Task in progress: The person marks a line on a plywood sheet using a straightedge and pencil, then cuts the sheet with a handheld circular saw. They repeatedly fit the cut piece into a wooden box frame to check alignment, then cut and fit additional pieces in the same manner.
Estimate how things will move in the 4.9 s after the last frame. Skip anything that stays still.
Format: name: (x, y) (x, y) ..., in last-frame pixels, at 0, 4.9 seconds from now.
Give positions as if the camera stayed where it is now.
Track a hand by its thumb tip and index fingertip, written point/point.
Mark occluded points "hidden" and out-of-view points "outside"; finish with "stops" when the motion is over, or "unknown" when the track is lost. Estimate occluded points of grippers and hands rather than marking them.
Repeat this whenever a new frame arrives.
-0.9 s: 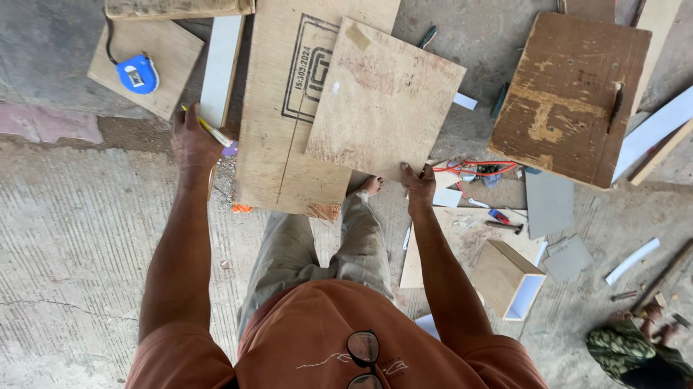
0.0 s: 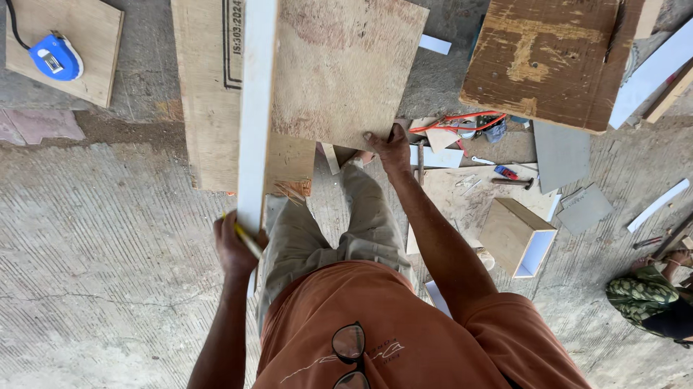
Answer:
long white wooden straightedge: (257, 97) (283, 128)
yellow pencil with white end: (246, 238) (272, 194)
plywood panel with tape patch: (338, 67) (332, 114)
left hand: (257, 227)/(234, 210) (295, 194)/(266, 169)

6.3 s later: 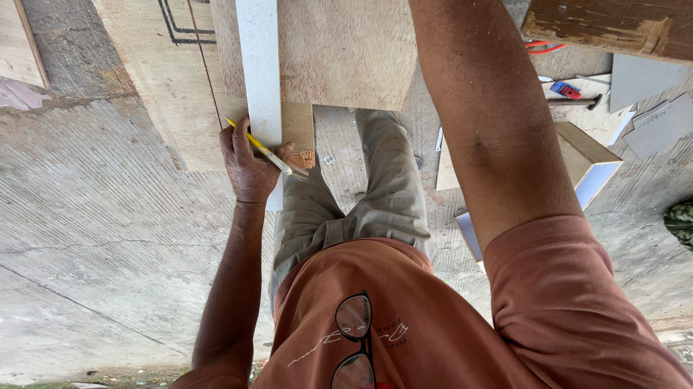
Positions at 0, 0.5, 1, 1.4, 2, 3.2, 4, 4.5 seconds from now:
long white wooden straightedge: (259, 59) (268, 64) (270, 71) (270, 72) (271, 71) (263, 33) (264, 49) (278, 56)
yellow pencil with white end: (260, 147) (259, 144) (262, 147) (262, 148) (262, 149) outside stops
plywood panel with tape patch: (325, 38) (325, 38) (325, 38) (325, 38) (325, 38) (325, 38) (337, 2) outside
left hand: (292, 149)/(247, 117) (294, 143)/(251, 114) (296, 143)/(254, 114) (297, 143)/(255, 116) (296, 145)/(255, 117) outside outside outside

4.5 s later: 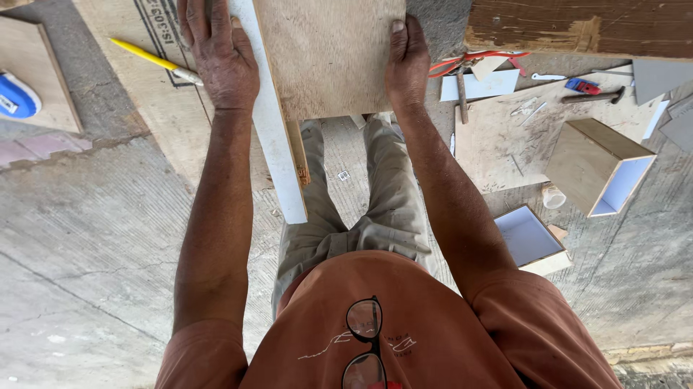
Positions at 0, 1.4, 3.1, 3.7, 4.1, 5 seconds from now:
long white wooden straightedge: (265, 92) (258, 92) hidden hidden hidden (301, 66)
plywood panel with tape patch: (316, 38) (327, 11) stops
circular saw with wooden base plate: (579, 22) outside (378, 149) (378, 147) (378, 131) (374, 70)
right hand: (397, 14)/(392, 3) (581, 30)/(547, 3) (371, 221)/(374, 194) (368, 219)/(372, 202) (367, 205)/(372, 188) (370, 155)/(376, 139)

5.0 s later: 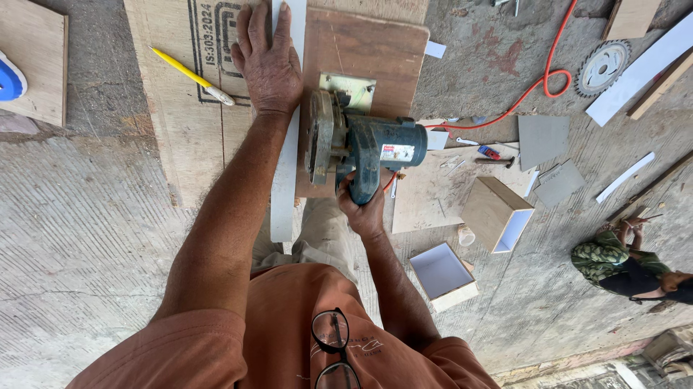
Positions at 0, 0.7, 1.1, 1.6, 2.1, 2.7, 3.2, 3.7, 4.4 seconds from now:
long white wooden straightedge: (293, 108) (298, 113) (300, 115) (301, 114) (296, 114) (281, 53) (278, 60) (286, 90) (61, 65)
plywood panel with tape patch: (363, 9) (363, 9) (363, 9) (363, 9) (363, 9) (363, 9) (363, 9) (363, 9) (281, 27)
circular saw with wooden base plate: (360, 124) (370, 69) (371, 42) (379, 21) (386, 19) outside (576, 25) (576, 46) (576, 46)
left hand: (288, 42)/(286, 2) (290, 46)/(290, 8) (302, 57)/(289, 11) (294, 44)/(293, 7) (289, 42)/outside (300, 43)/outside (296, 36)/outside (304, 24)/outside (103, 82)/(41, 29)
right hand: (344, 191)/(350, 178) (358, 133)/(366, 115) (366, 100)/(374, 81) (374, 61)/(384, 39) (375, 35)/(390, 7) (601, 35)/(594, 35) (537, 19)/(540, 19) (379, 132)/(377, 115) (231, 116)/(295, 68)

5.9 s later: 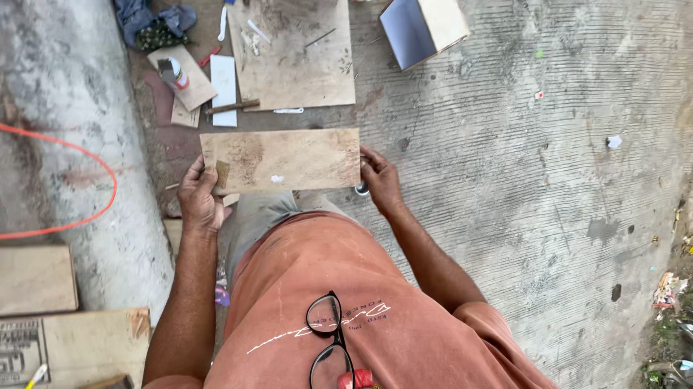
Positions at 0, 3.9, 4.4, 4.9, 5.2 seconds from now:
plywood panel with tape patch: (281, 160) outside outside outside outside
right hand: (360, 162)/(359, 146) outside outside outside outside

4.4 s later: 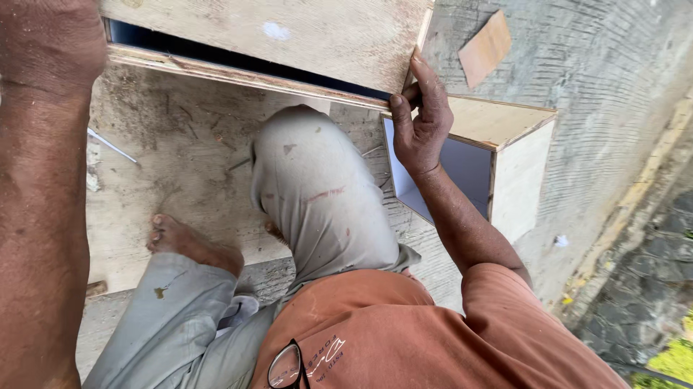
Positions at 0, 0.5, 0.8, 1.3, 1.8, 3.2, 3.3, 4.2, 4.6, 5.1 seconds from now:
plywood panel with tape patch: (271, 27) (241, 5) outside outside outside outside outside (242, 10) (263, 10) (284, 11)
wooden box frame with white lining: (265, 54) (243, 24) (245, 9) (257, 3) (256, 5) (267, 5) (267, 5) (246, 13) (262, 17) (281, 19)
right hand: (393, 96)/(415, 64) (374, 103)/(392, 75) (352, 101)/(386, 71) (324, 98)/(356, 68) (305, 103)/(340, 83) (321, 102)/(356, 65) (321, 103)/(360, 66) (321, 107)/(364, 71) (354, 99)/(394, 54) (384, 97)/(403, 50)

